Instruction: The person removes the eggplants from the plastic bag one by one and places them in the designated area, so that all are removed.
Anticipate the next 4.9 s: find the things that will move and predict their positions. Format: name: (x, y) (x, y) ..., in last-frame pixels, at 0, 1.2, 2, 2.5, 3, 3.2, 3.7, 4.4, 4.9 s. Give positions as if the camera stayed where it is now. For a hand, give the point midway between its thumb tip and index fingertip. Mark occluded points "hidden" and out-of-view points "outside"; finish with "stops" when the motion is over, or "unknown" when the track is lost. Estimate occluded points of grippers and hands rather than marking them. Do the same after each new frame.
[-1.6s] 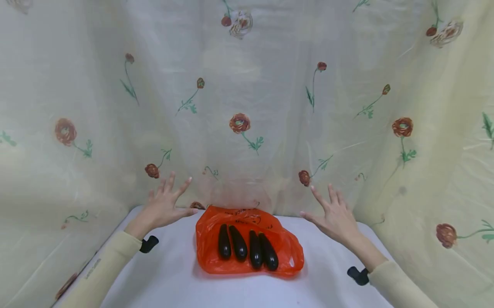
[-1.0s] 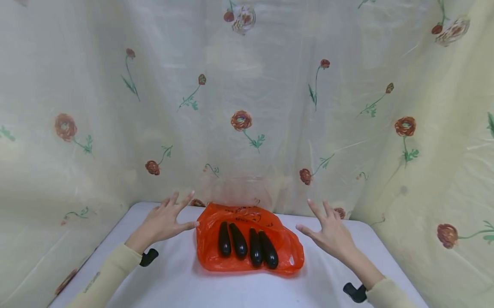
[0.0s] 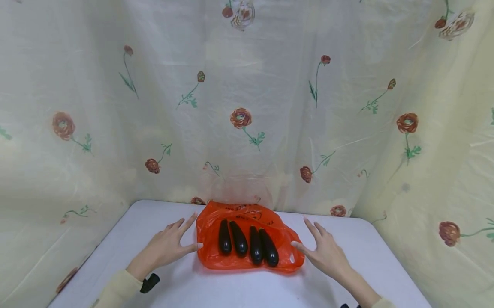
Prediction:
left hand: (208, 224) (223, 239) (226, 235) (223, 232) (222, 230) (222, 231) (222, 234) stops
right hand: (302, 225) (295, 233) (288, 234) (287, 237) (285, 236) (285, 235) (285, 232) (280, 233) (280, 235)

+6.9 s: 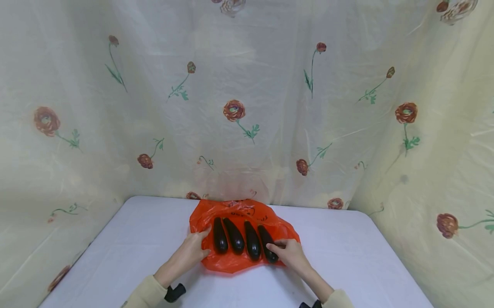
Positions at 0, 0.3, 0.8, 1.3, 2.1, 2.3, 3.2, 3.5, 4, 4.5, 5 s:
dark purple eggplant: (268, 244) (269, 245) (272, 248) (272, 250) (277, 246) (279, 243) (296, 235) (303, 233) (309, 233) (312, 236) (309, 239)
right hand: (274, 239) (275, 239) (277, 242) (277, 245) (284, 241) (286, 239) (305, 232) (311, 230) (316, 229) (317, 232) (314, 235)

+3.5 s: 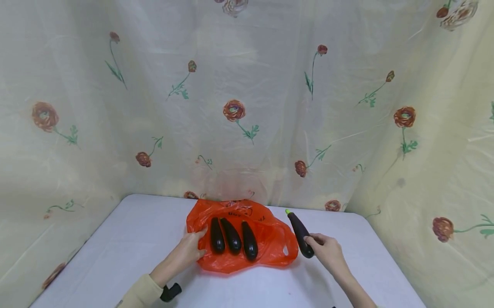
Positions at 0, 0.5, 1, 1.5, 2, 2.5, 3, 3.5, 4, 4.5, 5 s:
dark purple eggplant: (300, 234) (307, 234) (309, 237) (307, 240) stops
right hand: (309, 231) (313, 230) (314, 233) (312, 236) (311, 238) (313, 237) (316, 233) (314, 227) (308, 222) (297, 219) (283, 216)

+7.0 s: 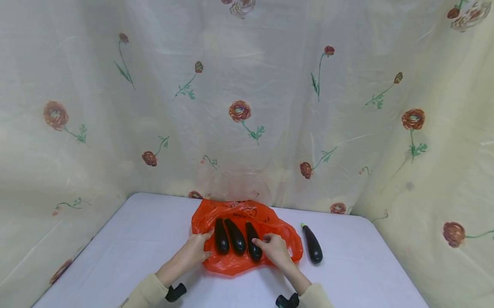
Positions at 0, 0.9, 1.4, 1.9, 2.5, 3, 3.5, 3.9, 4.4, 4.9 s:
dark purple eggplant: (254, 241) (254, 241) (254, 241) (255, 242) (257, 242) (258, 245) (262, 248) (265, 250) (269, 246) (279, 240)
right hand: (263, 232) (259, 236) (259, 237) (262, 236) (263, 238) (265, 240) (269, 243) (272, 244) (278, 241) (287, 237)

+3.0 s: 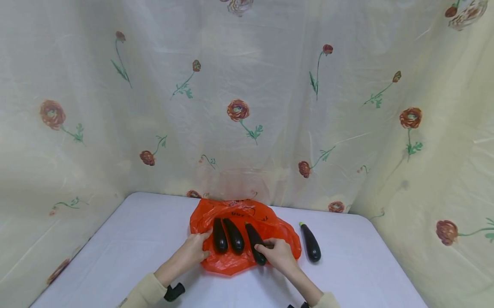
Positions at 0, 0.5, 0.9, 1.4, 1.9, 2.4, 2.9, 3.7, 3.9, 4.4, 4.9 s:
dark purple eggplant: (256, 244) (260, 247) (263, 248) (267, 245) (277, 239) (293, 235) (308, 232) (324, 234) (325, 235) (328, 239) (327, 244)
right hand: (263, 239) (267, 242) (271, 243) (276, 240) (285, 236) (300, 232) (315, 230) (328, 231) (330, 232) (332, 235) (330, 239)

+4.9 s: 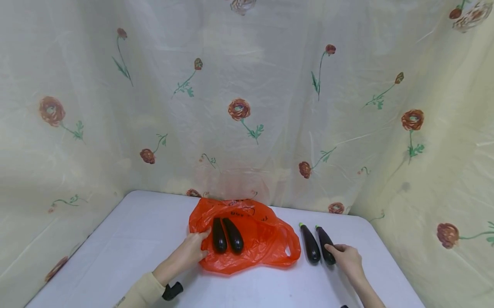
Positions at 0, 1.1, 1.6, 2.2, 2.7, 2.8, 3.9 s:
right hand: (330, 240) (332, 241) (332, 236) (327, 231) (313, 224) (309, 222) (276, 215)

